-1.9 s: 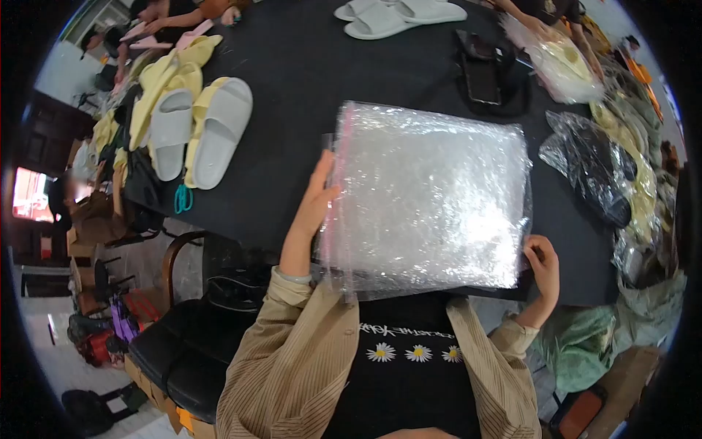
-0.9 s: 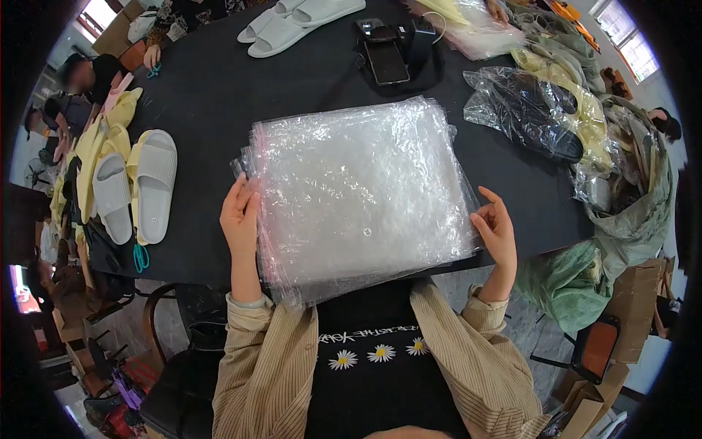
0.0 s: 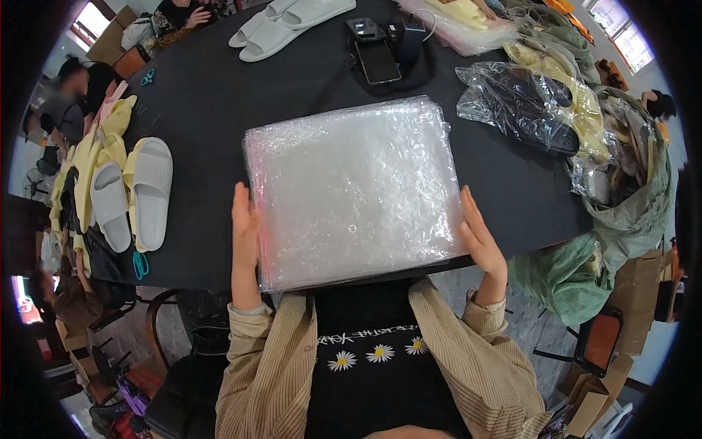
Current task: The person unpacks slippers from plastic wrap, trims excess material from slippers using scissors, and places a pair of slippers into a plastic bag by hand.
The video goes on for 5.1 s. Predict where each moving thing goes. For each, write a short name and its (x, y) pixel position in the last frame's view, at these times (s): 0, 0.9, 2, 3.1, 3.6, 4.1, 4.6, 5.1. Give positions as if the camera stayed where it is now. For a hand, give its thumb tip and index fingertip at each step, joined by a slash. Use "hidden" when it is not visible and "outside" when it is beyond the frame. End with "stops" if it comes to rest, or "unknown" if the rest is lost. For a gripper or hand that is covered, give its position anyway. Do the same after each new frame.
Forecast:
clear plastic bag: (516, 106) (516, 106) (454, 103) (356, 197) (349, 199) (323, 193) (331, 206) (346, 195)
pair of black slippers: (532, 110) (532, 110) (465, 117) (379, 188) (374, 192) (353, 188) (371, 192) (371, 192)
left hand: (271, 212)/(251, 188) (350, 252)/(342, 216) (347, 249)/(338, 216) (271, 244)/(247, 218) (267, 252)/(268, 249) (258, 264)/(267, 266) (249, 269)/(234, 252) (261, 212)/(249, 193)
right hand: (462, 225)/(464, 193) (418, 225)/(420, 193) (606, 102)/(592, 88) (467, 236)/(469, 234) (389, 163)/(381, 151) (273, 100)/(277, 101) (333, 76)/(324, 61) (441, 177)/(424, 160)

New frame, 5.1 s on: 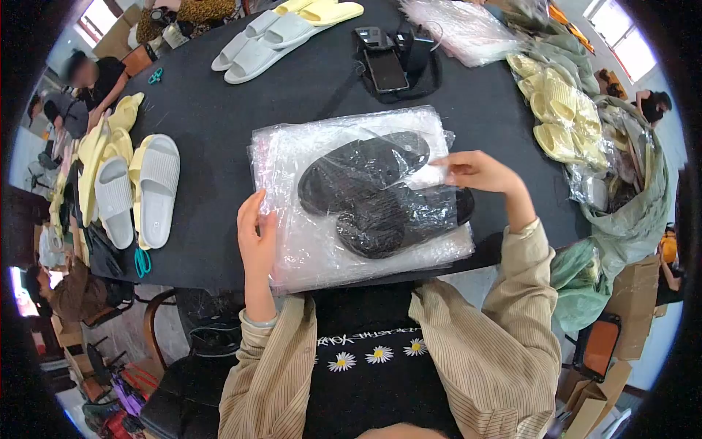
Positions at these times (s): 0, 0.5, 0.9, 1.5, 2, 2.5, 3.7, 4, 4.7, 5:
clear plastic bag: (356, 198) (352, 197) (345, 194) (355, 192) (368, 209) (365, 196) (365, 196) (365, 196) (362, 198) (367, 195)
pair of black slippers: (382, 194) (372, 194) (430, 176) (512, 183) stops
left hand: (271, 212)/(260, 193) (261, 207)/(262, 194) (257, 208)/(256, 196) (260, 208)/(260, 196) (266, 213)/(266, 201) (258, 184)/(247, 157) (333, 200)/(327, 167) (322, 195)/(316, 165) (262, 188)/(260, 172) (324, 219)/(316, 181)
right hand: (448, 182)/(431, 165) (395, 194)/(366, 169) (460, 178)/(449, 160) (510, 197)/(520, 164) (465, 240)/(469, 209) (473, 154)/(475, 132) (400, 221)/(402, 183) (405, 219)/(406, 182) (464, 179)/(459, 163) (419, 204)/(424, 168)

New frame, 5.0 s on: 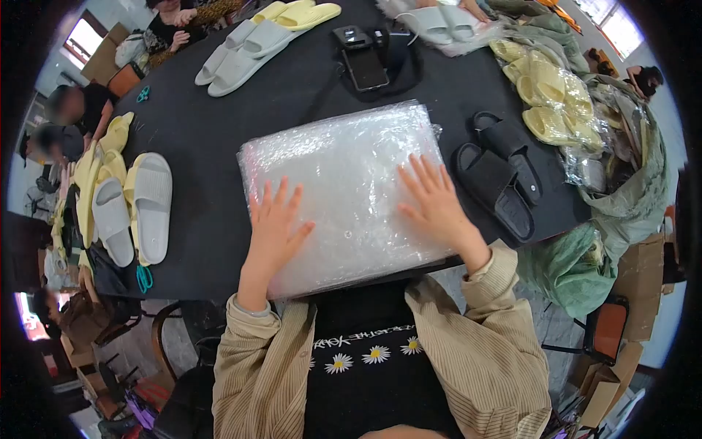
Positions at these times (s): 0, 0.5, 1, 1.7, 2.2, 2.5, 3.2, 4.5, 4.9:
pair of black slippers: (499, 173) (499, 173) (495, 164) (364, 196) (369, 197) (374, 194) (330, 181) (198, 210) (198, 210)
right hand: (404, 201)/(406, 164) (504, 186)/(516, 162) (508, 172)/(507, 154) (372, 193)/(381, 178) (420, 180)/(420, 153) (420, 180)/(419, 158) (412, 188)/(415, 161) (415, 192)/(416, 161) (409, 207)/(403, 180)

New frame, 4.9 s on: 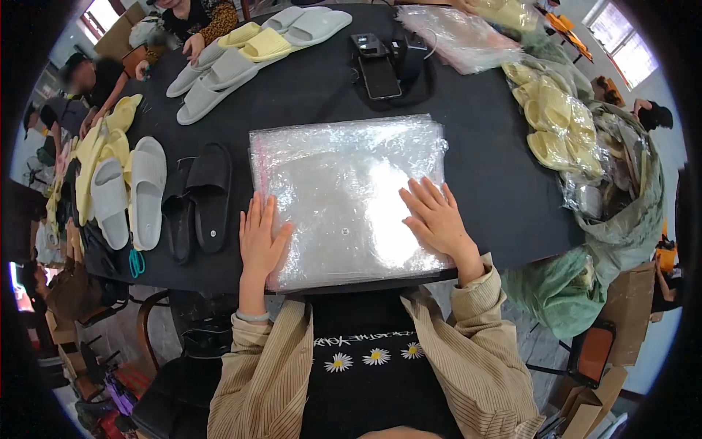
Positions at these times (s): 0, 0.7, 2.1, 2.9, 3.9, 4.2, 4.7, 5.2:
pair of yellow slippers: (562, 148) (562, 148) (562, 148) (562, 148) (566, 128) (524, 147) (484, 156) (472, 156)
clear plastic bag: (564, 151) (564, 151) (564, 151) (564, 151) (566, 130) (533, 148) (487, 158) (475, 157)
left hand: (289, 227)/(270, 198) (272, 245)/(252, 211) (334, 291)/(328, 247) (338, 289)/(331, 246) stops
right hand: (410, 218)/(407, 191) (462, 198)/(452, 178) (299, 147)/(291, 118) (402, 161)/(395, 138) (544, 147)/(535, 136) (541, 196)/(527, 153) (502, 220)/(502, 182) (489, 162)/(492, 156)

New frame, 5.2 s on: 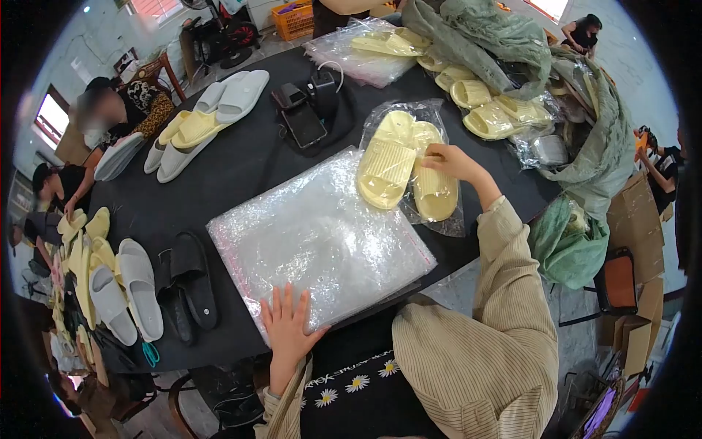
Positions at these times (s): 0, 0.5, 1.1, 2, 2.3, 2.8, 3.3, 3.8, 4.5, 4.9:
pair of yellow slippers: (408, 165) (353, 205) (316, 248) (326, 255) (324, 254) (324, 255) (314, 255) (315, 253) (314, 255) (315, 260)
clear plastic bag: (410, 165) (346, 204) (318, 250) (326, 258) (328, 255) (328, 253) (317, 253) (323, 250) (323, 251) (322, 257)
left hand: (325, 327)/(304, 292) (325, 327)/(303, 294) (259, 330)/(259, 325) (267, 322)/(250, 300) (246, 251)/(235, 235) (243, 236)/(246, 238) (221, 237)/(227, 237) (216, 226)/(223, 228) (223, 242)/(220, 234) (247, 288)/(234, 273)
right hand: (425, 163)/(428, 156) (387, 200)/(377, 187) (416, 241)/(414, 238) (422, 221)/(411, 208) (369, 205)/(362, 200) (369, 180)/(362, 202) (381, 163)/(374, 152) (383, 164)/(385, 165) (389, 179)/(390, 166) (390, 200)/(386, 165)

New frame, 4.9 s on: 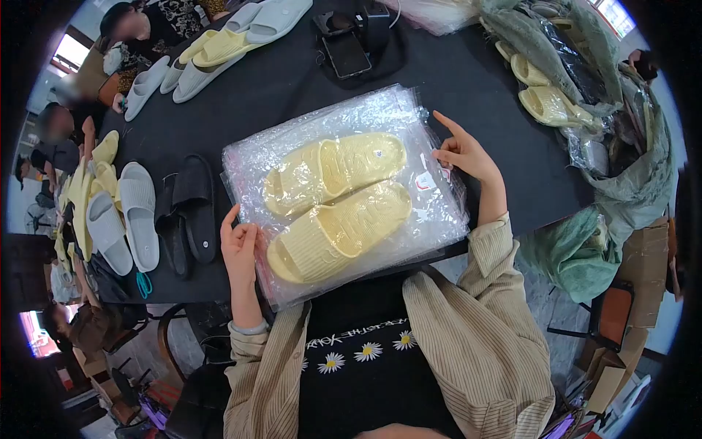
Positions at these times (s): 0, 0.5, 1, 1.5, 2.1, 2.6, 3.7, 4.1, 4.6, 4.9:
pair of yellow slippers: (337, 205) (330, 196) (330, 196) (323, 198) (414, 167) (467, 149) (408, 177) (379, 196) (440, 170) (352, 161)
clear plastic bag: (344, 202) (343, 197) (341, 194) (336, 196) (341, 194) (339, 192) (365, 191) (360, 199) (350, 206) (350, 203)
left hand: (253, 225)/(241, 206) (233, 223)/(219, 207) (248, 218)/(238, 196) (267, 222)/(254, 196) (282, 222)/(258, 196) (284, 221)/(259, 197) (278, 219)/(261, 197) (263, 207)/(260, 196) (261, 202)/(260, 199) (243, 169)/(247, 171)
right hand: (433, 155)/(434, 115) (435, 148)/(434, 122) (400, 191)/(386, 154) (334, 227)/(320, 211) (427, 172)/(421, 166) (493, 191)/(490, 166) (409, 184)/(405, 171) (380, 206)/(372, 193) (444, 173)/(443, 164) (350, 172)/(349, 159)

